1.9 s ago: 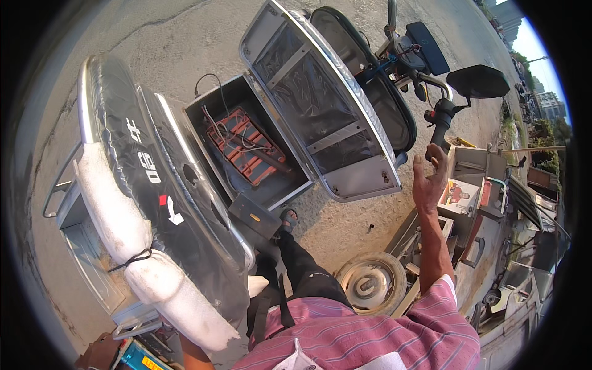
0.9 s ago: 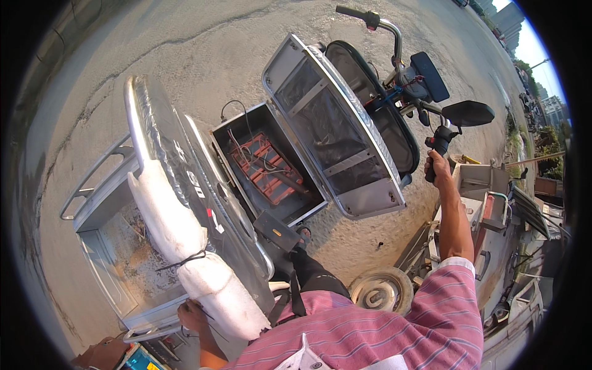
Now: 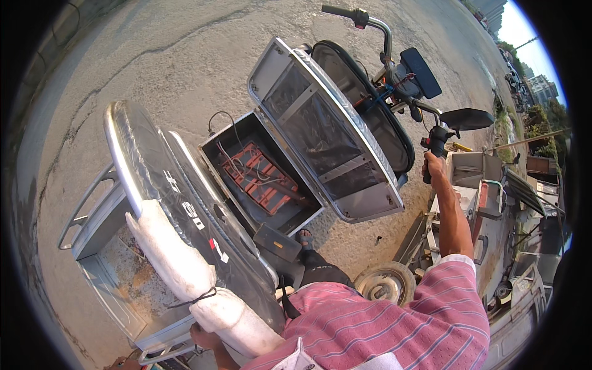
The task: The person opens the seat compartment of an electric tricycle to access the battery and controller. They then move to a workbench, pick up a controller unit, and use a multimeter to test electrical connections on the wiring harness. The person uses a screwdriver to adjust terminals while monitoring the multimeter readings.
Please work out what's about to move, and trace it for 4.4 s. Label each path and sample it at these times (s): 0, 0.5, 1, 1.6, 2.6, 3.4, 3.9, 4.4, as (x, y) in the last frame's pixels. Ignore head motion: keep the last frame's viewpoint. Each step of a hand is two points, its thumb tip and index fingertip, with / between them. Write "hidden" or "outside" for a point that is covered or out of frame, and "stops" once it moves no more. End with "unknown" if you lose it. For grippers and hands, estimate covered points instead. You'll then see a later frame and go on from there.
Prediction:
silver electric cargo tricycle: (248, 192) (247, 192) (246, 191) (249, 194) (239, 193) (241, 195) (242, 221) (245, 216)
left hand: (203, 321)/(199, 326) (204, 321)/(199, 326) (198, 323)/(199, 327) (196, 322)/(197, 326) (198, 320)/(200, 325) (196, 318)/(197, 323) (201, 322)/(197, 323) (212, 329)/(206, 330)
right hand: (425, 154)/(426, 159) (425, 153)/(425, 159) (420, 153)/(422, 158) (409, 150)/(412, 155) (402, 147)/(405, 152) (397, 141)/(399, 146) (400, 171)/(391, 169) (364, 237)/(361, 234)

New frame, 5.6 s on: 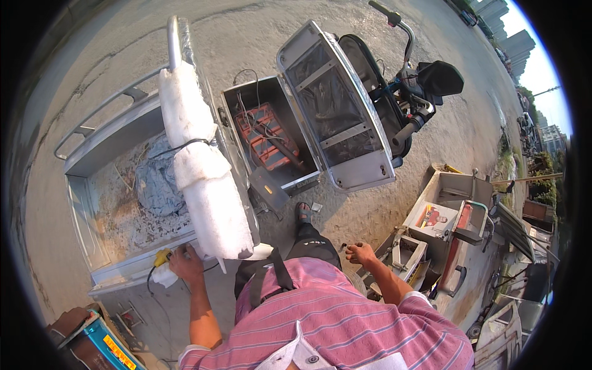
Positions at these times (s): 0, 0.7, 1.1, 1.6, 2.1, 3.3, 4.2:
silver electric cargo tricycle: (245, 153) (245, 153) (247, 144) (257, 143) (253, 149) (246, 145) (257, 143)
left hand: (189, 247)/(186, 248) (176, 271)/(173, 279) (176, 253)/(183, 258) (178, 258)/(185, 266) (176, 258)/(181, 264) (171, 261)/(174, 265) (167, 270)/(172, 268)
right hand: (349, 246)/(348, 248) (426, 126)/(421, 127) (407, 117)/(409, 108) (414, 126)/(413, 110) (414, 113)/(409, 112) (405, 112)/(402, 117) (403, 112)/(400, 117)

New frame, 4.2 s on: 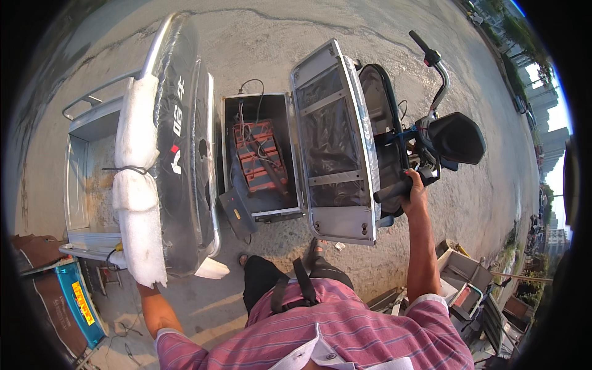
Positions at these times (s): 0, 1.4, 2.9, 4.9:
silver electric cargo tricycle: (240, 162) (251, 169) (349, 199) (349, 199)
left hand: (130, 252)/(136, 251) (123, 245)/(131, 241) (292, 234)/(283, 235) (436, 194)/(432, 192)
right hand: (411, 169)/(408, 173) (400, 160)/(405, 166) (327, 322)/(321, 325) (446, 265)/(443, 265)

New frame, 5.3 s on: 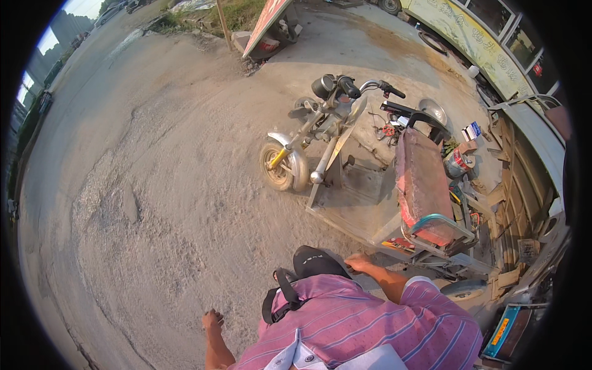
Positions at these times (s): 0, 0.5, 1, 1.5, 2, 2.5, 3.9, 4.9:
ribbed aluminum controller with colored wires: hidden (405, 122) (405, 122) (405, 122) (405, 122) (405, 122) (405, 122) (426, 105)
left hand: (213, 309)/(214, 310) (191, 239)/(193, 243) (179, 199)/(179, 204) (181, 80)/(181, 83) (212, 96)/(211, 100) (245, 65)/(243, 68) (394, 107)/(396, 107) (426, 104)/(425, 111)
right hand: (345, 261)/(346, 265) (293, 212)/(294, 218) (274, 178)/(275, 182) (252, 136)/(252, 142) (279, 103)/(278, 107) (309, 82)/(309, 89) (427, 130)/(429, 140) (426, 128)/(429, 137)

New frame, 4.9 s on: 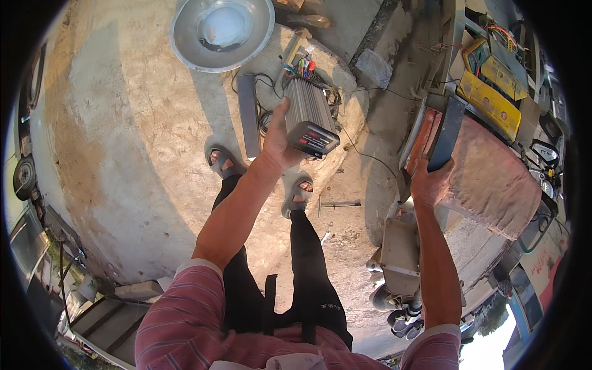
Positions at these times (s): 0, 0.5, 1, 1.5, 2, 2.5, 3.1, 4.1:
ribbed aluminum controller with colored wires: (309, 113) (322, 124) (354, 131) (364, 134) (365, 137) (362, 137) (362, 138) (375, 142)
left hand: (285, 98)/(314, 101) (277, 103)/(318, 84) (272, 104)/(346, 99) (276, 106)/(355, 102) (280, 107)/(357, 103) (280, 108)/(357, 106) (292, 111)/(357, 107) (292, 110)/(367, 112)

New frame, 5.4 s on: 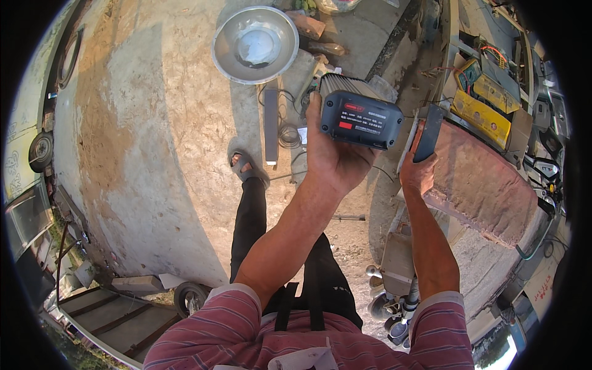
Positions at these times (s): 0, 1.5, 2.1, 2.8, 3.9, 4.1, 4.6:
ribbed aluminum controller with colored wires: hidden (340, 171) (330, 187) (288, 213) (244, 193) (251, 196) (284, 197)

